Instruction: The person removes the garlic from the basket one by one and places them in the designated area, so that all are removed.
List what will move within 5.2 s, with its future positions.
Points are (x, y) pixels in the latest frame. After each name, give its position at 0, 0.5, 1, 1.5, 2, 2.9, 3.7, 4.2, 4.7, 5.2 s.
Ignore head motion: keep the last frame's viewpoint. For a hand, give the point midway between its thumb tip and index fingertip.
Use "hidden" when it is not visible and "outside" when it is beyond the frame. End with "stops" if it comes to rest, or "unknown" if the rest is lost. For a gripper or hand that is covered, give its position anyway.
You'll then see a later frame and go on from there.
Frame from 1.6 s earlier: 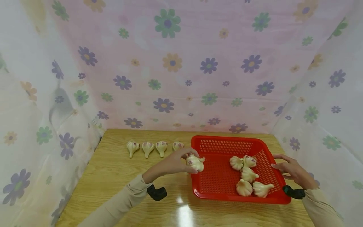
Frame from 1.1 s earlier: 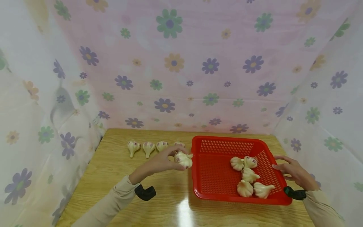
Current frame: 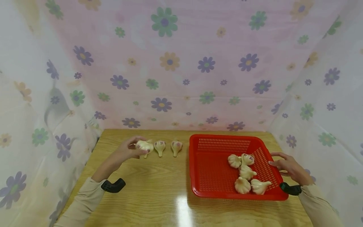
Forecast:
white garlic bulb: (145, 147) (131, 145) (119, 146) (116, 147) stops
left hand: (151, 146) (138, 142) (126, 141) (122, 142) (123, 143) (119, 142) (152, 142) (178, 147) (202, 151) (220, 157)

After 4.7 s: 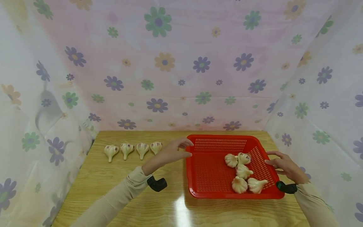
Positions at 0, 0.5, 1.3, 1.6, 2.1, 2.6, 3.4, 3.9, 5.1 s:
white garlic bulb: (239, 185) (239, 185) (239, 185) (239, 185) (239, 185) (238, 185) (233, 186) (228, 187) (221, 171)
left hand: (198, 151) (217, 157) (233, 162) (241, 170) (250, 179) (244, 181) (243, 186) (240, 187) (233, 169)

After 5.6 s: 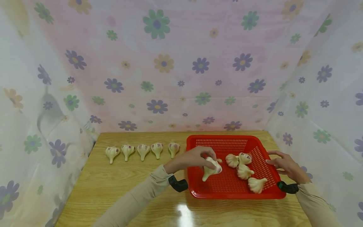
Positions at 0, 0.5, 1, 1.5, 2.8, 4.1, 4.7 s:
white garlic bulb: (212, 168) (198, 164) (180, 161) (170, 161) (173, 164) stops
left hand: (221, 165) (205, 161) (187, 159) (177, 158) (181, 160) (178, 158) (182, 152)

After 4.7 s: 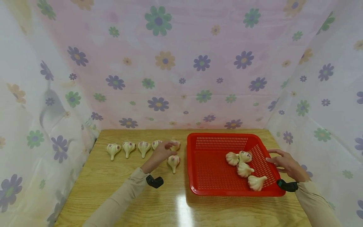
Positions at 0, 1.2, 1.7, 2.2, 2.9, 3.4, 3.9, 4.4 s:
left hand: (183, 149) (210, 144) (217, 144) (224, 147) (234, 154) (240, 156) (242, 160) (245, 159)

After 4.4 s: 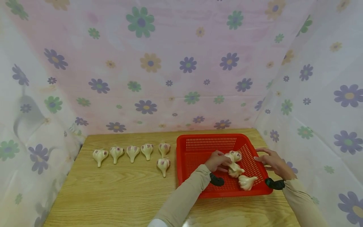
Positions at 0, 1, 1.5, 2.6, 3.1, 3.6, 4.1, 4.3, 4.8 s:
white garlic bulb: (228, 159) (218, 152) (209, 156) (166, 162) (156, 160) (149, 161) (145, 163) stops
left hand: (234, 159) (224, 150) (215, 154) (172, 159) (161, 157) (155, 158) (151, 161) (151, 163) (152, 164)

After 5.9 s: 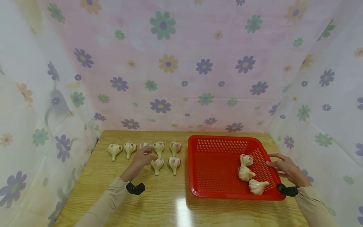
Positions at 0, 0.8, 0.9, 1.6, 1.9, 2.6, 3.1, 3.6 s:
left hand: (161, 153) (189, 147) (193, 147) (215, 147) (222, 150) (236, 160) (245, 165) (254, 172)

